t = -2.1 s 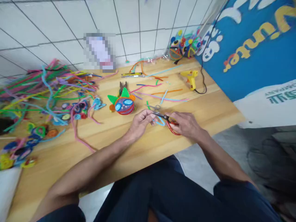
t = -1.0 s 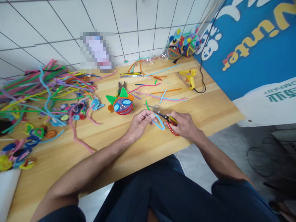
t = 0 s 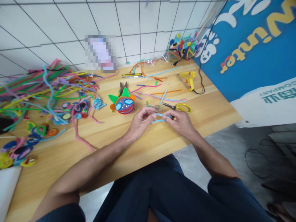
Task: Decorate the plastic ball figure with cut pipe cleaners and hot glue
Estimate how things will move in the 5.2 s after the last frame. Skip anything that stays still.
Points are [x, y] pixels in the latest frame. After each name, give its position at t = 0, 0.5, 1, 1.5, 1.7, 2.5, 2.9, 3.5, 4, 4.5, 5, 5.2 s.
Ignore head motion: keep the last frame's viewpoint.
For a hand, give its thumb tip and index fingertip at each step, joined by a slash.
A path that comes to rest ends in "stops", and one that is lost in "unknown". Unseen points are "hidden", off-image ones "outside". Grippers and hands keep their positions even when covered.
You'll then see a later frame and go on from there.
bent light blue pipe cleaner: [160, 117] [165, 116] [163, 115] [159, 108] [159, 108] [160, 107] [161, 107] [163, 105] [160, 109] [158, 107] [152, 115] [152, 115]
left hand: [156, 115]/[155, 112] [156, 117]/[157, 118] [155, 117]/[156, 120] [154, 116]/[154, 119] [154, 112]/[154, 118] [154, 114]/[150, 120] [154, 116]/[152, 120] [150, 115]/[151, 120] [156, 114]/[154, 118] [156, 113]/[153, 116] [152, 109]/[150, 114] [152, 110]/[149, 114]
right hand: [163, 116]/[163, 119] [169, 114]/[170, 118] [166, 111]/[167, 115] [160, 105]/[160, 107] [160, 106]/[161, 108] [159, 106]/[161, 108] [159, 105]/[163, 107] [162, 104]/[164, 105] [157, 109]/[160, 111] [156, 102]/[160, 106] [151, 111]/[156, 113] [151, 115]/[155, 115]

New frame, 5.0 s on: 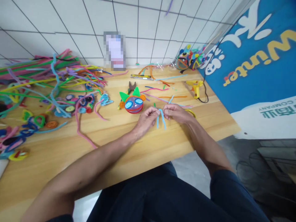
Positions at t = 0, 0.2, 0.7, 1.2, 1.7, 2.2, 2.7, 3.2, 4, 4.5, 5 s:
bent light blue pipe cleaner: [161, 117] [161, 117] [168, 114] [165, 104] [165, 111] [136, 114] [139, 121] [138, 119] [137, 120] [138, 121] [142, 123]
left hand: [163, 111]/[158, 115] [163, 112]/[158, 116] [163, 113]/[157, 114] [167, 114]/[158, 115] [165, 110]/[158, 114] [133, 118]/[132, 119] [138, 123]/[136, 125] [140, 126]/[137, 127] [130, 119]/[128, 122] [129, 118]/[129, 123] [135, 124]/[133, 123]
right hand: [162, 112]/[165, 116] [161, 116]/[163, 117] [170, 102]/[167, 109] [162, 109]/[161, 110] [162, 116]/[160, 118] [137, 127]/[143, 129] [143, 128]/[146, 135] [141, 127]/[142, 131] [140, 127]/[147, 130] [140, 127]/[147, 130] [141, 129]/[145, 131]

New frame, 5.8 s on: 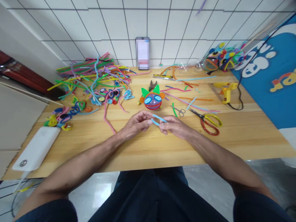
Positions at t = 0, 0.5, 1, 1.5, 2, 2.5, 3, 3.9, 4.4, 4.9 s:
bent light blue pipe cleaner: [158, 120] [159, 121] [156, 123] [158, 121] [155, 125] [155, 127] [157, 124] [158, 123] [158, 119] [158, 119]
left hand: [153, 122]/[153, 118] [154, 122]/[150, 120] [152, 118]/[149, 120] [144, 107]/[139, 120] [155, 120]/[150, 122] [154, 120]/[152, 124] [153, 117]/[146, 124] [153, 120]/[154, 120] [150, 113]/[151, 115] [154, 122]/[154, 121]
right hand: [159, 126]/[162, 130] [157, 124]/[161, 131] [155, 124]/[158, 130] [157, 120]/[163, 129] [155, 124]/[163, 131] [156, 126]/[165, 130] [159, 123]/[166, 130] [159, 119]/[164, 127] [160, 115]/[164, 124] [158, 119]/[164, 126]

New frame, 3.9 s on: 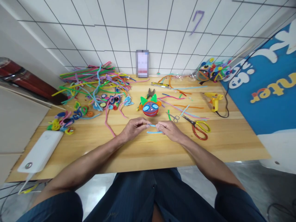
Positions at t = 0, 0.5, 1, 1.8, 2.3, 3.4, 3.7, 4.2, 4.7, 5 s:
bent light blue pipe cleaner: [154, 129] [155, 126] [155, 125] [156, 126] [156, 126] [157, 125] [155, 126] [155, 124] [162, 121] [165, 125]
left hand: [151, 126]/[151, 126] [148, 121]/[149, 121] [151, 128]/[151, 127] [151, 129]/[150, 129] [151, 127]/[150, 126] [151, 125]/[146, 127] [150, 123]/[146, 128] [146, 117]/[143, 123] [159, 129]/[163, 126] [168, 125]/[170, 127]
right hand: [156, 125]/[160, 132] [157, 123]/[160, 130] [155, 125]/[160, 131] [154, 130]/[155, 133] [154, 131]/[157, 132] [155, 130]/[157, 132] [154, 129]/[156, 133] [153, 127]/[155, 130] [159, 125]/[161, 129] [162, 129]/[162, 133]

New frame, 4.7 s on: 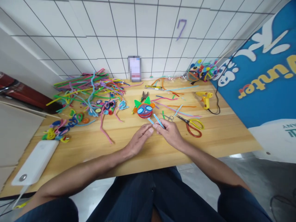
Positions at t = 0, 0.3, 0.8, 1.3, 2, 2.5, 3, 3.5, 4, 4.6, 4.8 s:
bent light blue pipe cleaner: [156, 122] [160, 126] [164, 127] [162, 128] [162, 128] [163, 128] [162, 128] stops
left hand: [153, 130]/[158, 127] [162, 125]/[165, 127] [167, 125]/[170, 130] [165, 124]/[165, 132] [167, 132]/[164, 128] [163, 128]/[164, 133] [165, 126]/[164, 131] [167, 129]/[164, 130] [168, 129]/[166, 132] [168, 128]/[165, 130] [167, 127]/[164, 129]
right hand: [154, 125]/[155, 130] [157, 130]/[158, 134] [157, 132]/[160, 140] [165, 124]/[164, 121] [165, 124]/[166, 124] [164, 126]/[164, 125] [164, 125]/[166, 127] [167, 126]/[166, 122] [168, 127]/[167, 128] [192, 127]/[189, 123] [191, 128]/[189, 123]

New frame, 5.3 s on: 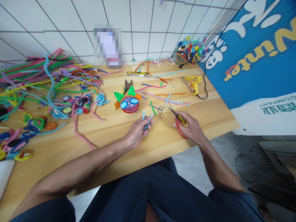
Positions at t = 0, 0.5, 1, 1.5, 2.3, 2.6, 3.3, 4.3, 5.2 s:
scissors with red and yellow handles: [179, 120] [168, 129] [168, 136] [162, 130] [168, 120] [177, 108] [183, 107] stops
bent light blue pipe cleaner: [147, 121] [146, 120] [141, 117] [145, 121] [152, 125] [148, 125] [157, 130] [187, 134] [199, 124]
left hand: [153, 117]/[153, 122] [159, 122]/[155, 122] [154, 117]/[146, 123] [159, 122]/[151, 127] [156, 128]/[159, 124] [155, 121]/[155, 119] [154, 118]/[150, 116] [176, 124]/[169, 106] [175, 154]/[177, 131]
right hand: [173, 124]/[173, 113] [170, 130]/[159, 129] [170, 137]/[160, 137] [162, 133]/[162, 124] [158, 119]/[163, 115] [178, 112]/[176, 104] [160, 130]/[164, 136] [189, 134]/[190, 141] [199, 123]/[199, 130]

